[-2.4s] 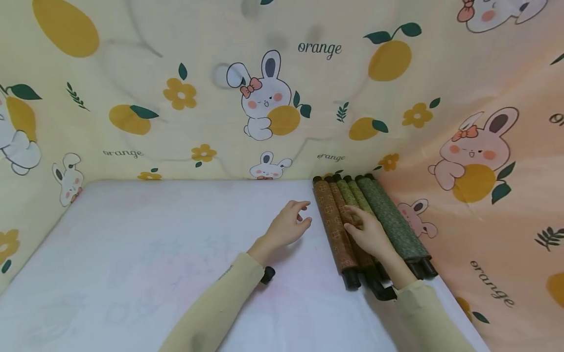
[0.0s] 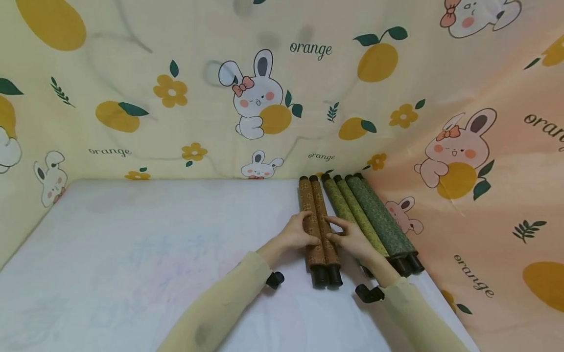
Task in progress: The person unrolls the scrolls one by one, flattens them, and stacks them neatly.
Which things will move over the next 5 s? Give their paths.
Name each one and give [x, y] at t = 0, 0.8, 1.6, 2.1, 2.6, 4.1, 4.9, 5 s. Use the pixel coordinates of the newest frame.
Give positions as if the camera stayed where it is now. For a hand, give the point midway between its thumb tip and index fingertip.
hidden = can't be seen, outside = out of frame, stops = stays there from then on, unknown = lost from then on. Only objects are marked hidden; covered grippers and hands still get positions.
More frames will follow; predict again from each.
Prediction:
brown patterned scroll: [316, 225] [266, 226] [233, 236] stops
left hand: [321, 226] [266, 226] [233, 236] [235, 238] [236, 238] [220, 244] [207, 246] [206, 246]
right hand: [331, 225] [278, 227] [244, 237] [247, 239] [248, 240] [274, 246] [280, 247] [281, 246]

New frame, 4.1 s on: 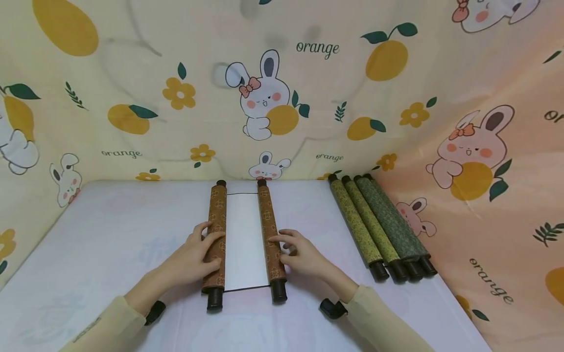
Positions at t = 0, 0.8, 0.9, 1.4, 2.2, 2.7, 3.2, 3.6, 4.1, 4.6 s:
left hand: [227, 245] [214, 247] [213, 246] [208, 251] [186, 255] [182, 261] [171, 263] [166, 264] [158, 266] [145, 265]
right hand: [281, 247] [287, 248] [288, 247] [295, 251] [315, 252] [319, 254] [328, 255] [332, 258] [339, 255] [340, 258]

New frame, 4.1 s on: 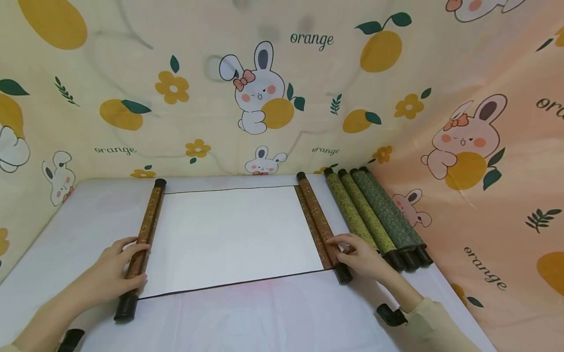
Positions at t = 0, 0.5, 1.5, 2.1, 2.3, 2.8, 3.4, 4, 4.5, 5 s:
brown patterned scroll: [233, 236] [231, 237] [231, 232] [229, 222] stops
left hand: [155, 262] [142, 261] [135, 261] [138, 248] [140, 248] [139, 250] [178, 225] [264, 197] [315, 198] [350, 209]
right hand: [337, 247] [337, 251] [338, 249] [330, 242] [329, 243] [331, 245] [342, 228] [369, 211] [380, 214] [380, 218]

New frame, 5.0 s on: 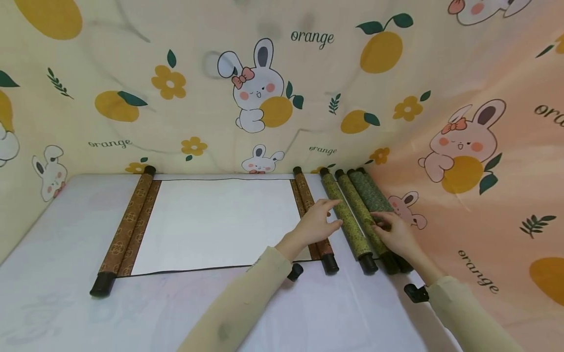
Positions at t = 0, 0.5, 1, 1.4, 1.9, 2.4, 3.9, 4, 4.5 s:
light green patterned scroll: [356, 216] [356, 218] [353, 216] [353, 216] [352, 216] [354, 214] [256, 201] [251, 201] [235, 206]
left hand: [347, 210] [361, 224] [365, 227] [365, 228] [364, 227] [362, 225] [253, 217] [248, 217] [232, 212]
right hand: [376, 220] [375, 224] [368, 225] [368, 224] [366, 223] [369, 221] [268, 219] [264, 219] [248, 224]

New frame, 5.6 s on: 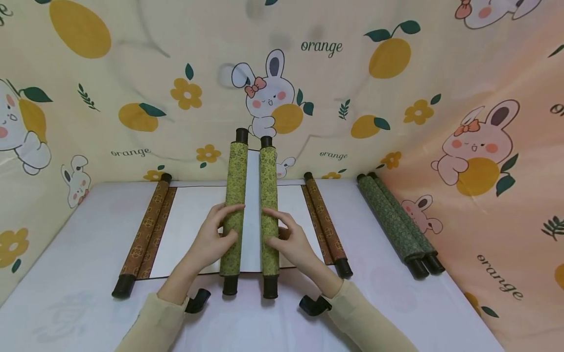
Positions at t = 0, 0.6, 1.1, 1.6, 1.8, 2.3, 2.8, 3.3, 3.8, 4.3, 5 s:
left hand: [246, 218] [245, 217] [239, 215] [236, 216] [234, 215] [229, 213] [230, 209] [220, 203] [213, 203] [211, 200] [192, 196]
right hand: [270, 223] [277, 220] [278, 219] [281, 217] [284, 215] [289, 212] [294, 204] [303, 201] [302, 200] [306, 198] [311, 196]

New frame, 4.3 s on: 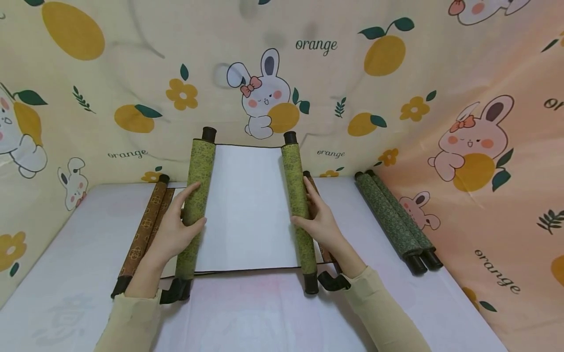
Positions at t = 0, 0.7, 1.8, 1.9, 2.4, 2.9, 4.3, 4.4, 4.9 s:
light green patterned scroll: [248, 208] [243, 206] [241, 209] [241, 212] [242, 215] [244, 219] [240, 221] [238, 221] [235, 225]
left hand: [208, 200] [189, 196] [184, 194] [182, 194] [179, 200] [188, 206] [162, 208] stops
right hand: [303, 196] [308, 194] [311, 197] [312, 198] [314, 199] [312, 202] [330, 200] stops

